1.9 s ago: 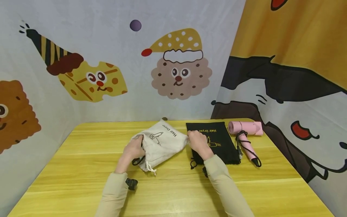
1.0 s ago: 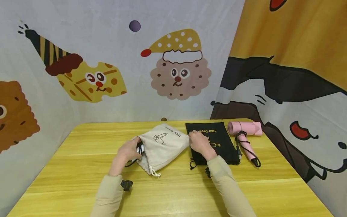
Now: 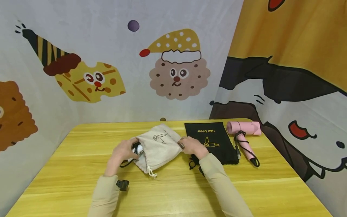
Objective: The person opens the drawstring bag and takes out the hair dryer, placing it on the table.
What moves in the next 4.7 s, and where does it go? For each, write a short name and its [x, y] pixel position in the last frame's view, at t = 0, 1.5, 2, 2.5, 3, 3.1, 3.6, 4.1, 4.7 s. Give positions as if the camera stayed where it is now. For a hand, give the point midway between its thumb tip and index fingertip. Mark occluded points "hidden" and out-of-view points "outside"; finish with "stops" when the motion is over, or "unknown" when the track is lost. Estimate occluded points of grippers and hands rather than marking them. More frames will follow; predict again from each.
beige drawstring bag: [158, 146] [159, 152] [160, 154] [160, 155] [159, 155] [159, 155] [156, 144] stops
white hair dryer with black cord: [139, 149] [133, 151] [135, 150] [132, 153] [129, 156] [129, 156] [131, 151] stops
left hand: [139, 150] [132, 152] [133, 150] [132, 154] [126, 160] [126, 160] [127, 158] [126, 155] [121, 160]
right hand: [179, 148] [176, 142] [174, 143] [174, 145] [174, 146] [175, 146] [174, 143] [174, 147] [174, 147]

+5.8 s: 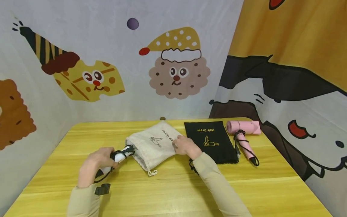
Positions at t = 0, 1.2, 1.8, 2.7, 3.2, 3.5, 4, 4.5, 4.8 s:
beige drawstring bag: [155, 144] [154, 145] [158, 148] stops
white hair dryer with black cord: [125, 153] [124, 155] [127, 153] [126, 154] [124, 155] [123, 155] [122, 154] [118, 152] [118, 152]
left hand: [116, 159] [114, 164] [117, 161] [115, 164] [112, 166] [111, 166] [109, 165] [102, 166] [102, 166]
right hand: [173, 146] [174, 147] [170, 141] [170, 143] [170, 143] [170, 144] [170, 143] [170, 145] [163, 159]

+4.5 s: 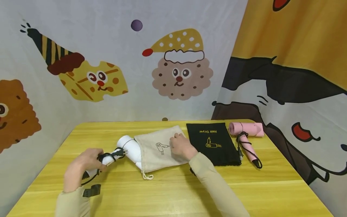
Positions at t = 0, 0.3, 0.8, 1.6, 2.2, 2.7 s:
beige drawstring bag: [160, 149] [163, 148] [164, 144] stops
white hair dryer with black cord: [120, 152] [120, 152] [115, 150] [116, 140] [119, 137] [119, 137]
left hand: [104, 165] [105, 165] [98, 164] [102, 156] [109, 153] [110, 154]
right hand: [172, 146] [165, 159] [168, 158] [175, 149] [177, 147] [174, 145]

